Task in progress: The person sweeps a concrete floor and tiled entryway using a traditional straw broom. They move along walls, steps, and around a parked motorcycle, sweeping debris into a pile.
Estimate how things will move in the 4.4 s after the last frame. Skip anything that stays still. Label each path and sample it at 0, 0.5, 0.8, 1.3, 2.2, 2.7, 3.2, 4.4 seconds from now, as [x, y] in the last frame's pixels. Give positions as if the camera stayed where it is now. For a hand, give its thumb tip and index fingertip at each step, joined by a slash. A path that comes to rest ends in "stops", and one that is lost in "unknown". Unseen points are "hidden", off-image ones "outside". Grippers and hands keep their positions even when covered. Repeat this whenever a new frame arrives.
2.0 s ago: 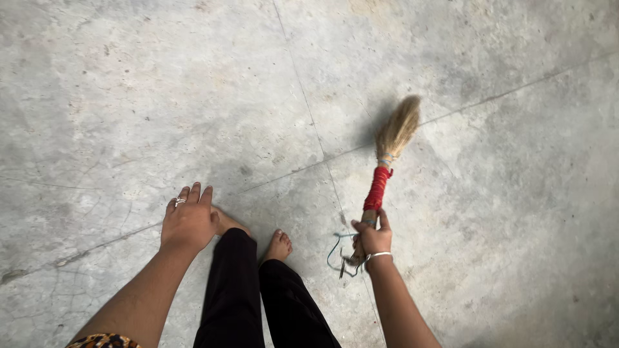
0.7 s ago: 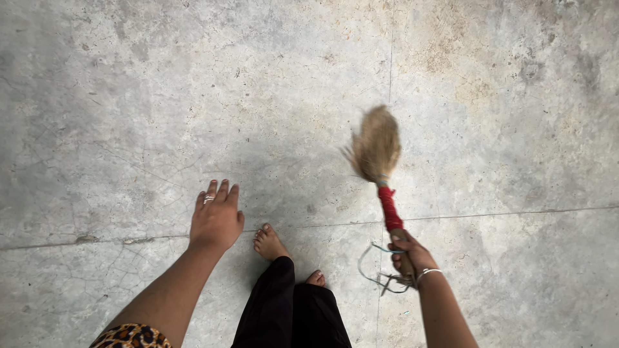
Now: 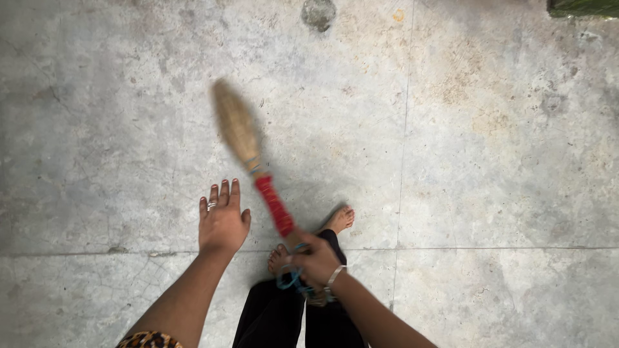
straw broom with red-wrapped handle: [263, 183] [301, 165] [417, 173] [487, 191] [384, 85] [485, 110] [315, 77] [546, 217]
left hand: [246, 211]/[233, 180] [287, 184]/[279, 164] [333, 154]/[326, 136] [350, 145]/[352, 117] [326, 83]/[327, 63] [331, 65]/[333, 44] [354, 36]/[335, 17] [513, 33]/[503, 17]
right hand: [287, 259]/[290, 237] [323, 227]/[325, 206] [414, 224]/[420, 219] [446, 227]/[462, 227] [378, 138]/[385, 130] [454, 148]/[471, 148] [321, 102]/[316, 93] [511, 218]/[510, 228]

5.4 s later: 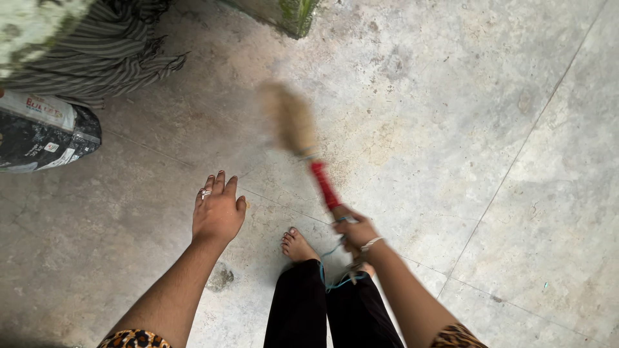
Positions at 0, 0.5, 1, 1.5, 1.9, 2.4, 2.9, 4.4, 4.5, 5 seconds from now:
straw broom with red-wrapped handle: [316, 168] [411, 139] [237, 153] [435, 120] [494, 121] [354, 40] [512, 53] outside [405, 1] outside
left hand: [241, 199]/[231, 177] [222, 204]/[213, 179] [240, 158]/[226, 135] [324, 119]/[317, 96] [364, 88]/[363, 64] [360, 21]/outside [334, 1]/outside outside outside outside
right hand: [335, 227]/[337, 219] [411, 208]/[425, 183] [257, 197]/[257, 183] [442, 164]/[439, 159] [456, 153]/[468, 151] [360, 98]/[365, 95] [481, 76]/[484, 80] [460, 54]/[457, 55] [428, 54]/[422, 47] [516, 0]/[502, 10]

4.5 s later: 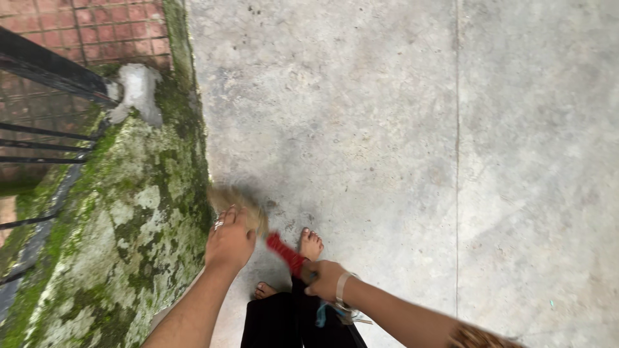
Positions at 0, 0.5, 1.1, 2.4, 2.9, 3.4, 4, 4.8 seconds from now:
straw broom with red-wrapped handle: [273, 240] [331, 168] [299, 117] [223, 68] [391, 4] outside [373, 12] outside
left hand: [251, 232]/[242, 208] [249, 223]/[243, 197] [223, 165]/[215, 139] [173, 74]/[162, 43] [183, 12]/outside outside outside [62, 3]/outside
right hand: [310, 293]/[307, 265] [357, 200]/[356, 193] [315, 182]/[317, 173] [248, 107]/[252, 102] [375, 38]/[381, 42] [253, 57]/[258, 48] [371, 54]/[371, 53] outside/[148, 15]

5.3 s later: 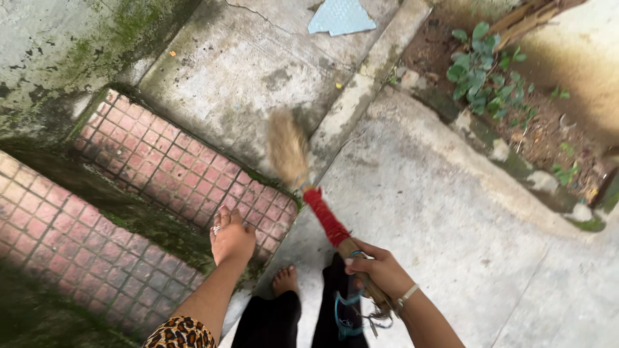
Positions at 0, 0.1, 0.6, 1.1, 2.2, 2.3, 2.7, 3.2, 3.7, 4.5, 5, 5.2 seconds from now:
straw broom with red-wrapped handle: [313, 198] [320, 205] [338, 166] [246, 163] [175, 97] [184, 108] [213, 55] [229, 42] [220, 96] [179, 74] [158, 90] [168, 79]
left hand: [247, 226]/[234, 209] [259, 218]/[244, 200] [288, 197]/[273, 178] [210, 197]/[192, 180] [165, 177]/[143, 161] [171, 165]/[149, 150] [194, 138]/[174, 120] [209, 106]/[190, 93] [206, 105]/[183, 95] [179, 157]/[142, 149] [145, 166]/[118, 155] [142, 157]/[114, 148]
right hand: [349, 267]/[347, 246] [355, 249]/[349, 237] [387, 227]/[380, 206] [324, 219]/[307, 189] [221, 135]/[218, 116] [228, 134]/[224, 119] [250, 103]/[248, 80] [254, 79]/[254, 71] [251, 113]/[249, 113] [223, 107]/[219, 94] [204, 123]/[199, 108] [201, 102]/[200, 101]

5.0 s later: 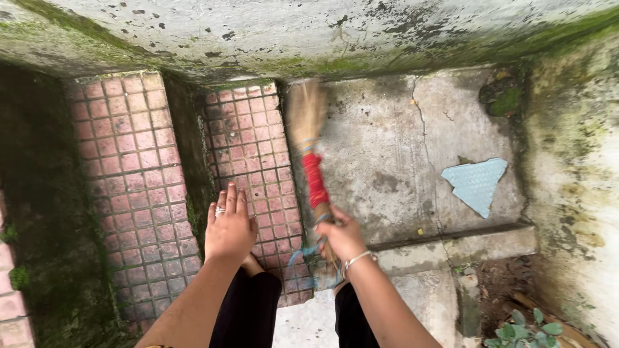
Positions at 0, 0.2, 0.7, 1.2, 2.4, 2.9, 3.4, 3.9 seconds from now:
straw broom with red-wrapped handle: [312, 163] [326, 157] [336, 152] [336, 199] [383, 219] [447, 235] [382, 249] [414, 248]
left hand: [250, 220]/[239, 189] [256, 214]/[243, 184] [273, 214]/[264, 182] [298, 218]/[289, 184] [349, 221]/[346, 185] [370, 226]/[373, 192] [388, 229]/[398, 196] [351, 224]/[360, 191]
right hand: [321, 229]/[326, 207] [331, 203]/[330, 194] [335, 189]/[332, 186] [354, 255]/[354, 236] [391, 292]/[393, 268] [437, 282]/[438, 266] [391, 317]/[390, 289] [393, 317]/[403, 296]

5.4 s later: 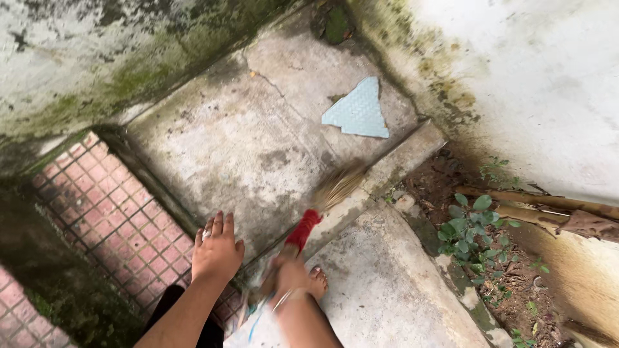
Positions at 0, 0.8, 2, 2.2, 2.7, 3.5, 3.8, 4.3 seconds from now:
straw broom with red-wrapped handle: [309, 219] [280, 197] [267, 236] [309, 193] [212, 236] [180, 206] [230, 160] [184, 191]
left hand: [239, 242]/[228, 213] [229, 262]/[223, 235] [216, 265]/[201, 236] [210, 262]/[192, 234] [203, 253]/[185, 227] [167, 255]/[145, 234] [165, 260]/[147, 242] [177, 251]/[161, 234]
right hand: [274, 258]/[286, 249] [279, 280]/[292, 251] [309, 288]/[309, 256] [319, 254]/[329, 228] [252, 288]/[254, 259] [218, 260]/[221, 237] [248, 191]/[248, 190] [221, 237]/[221, 218]

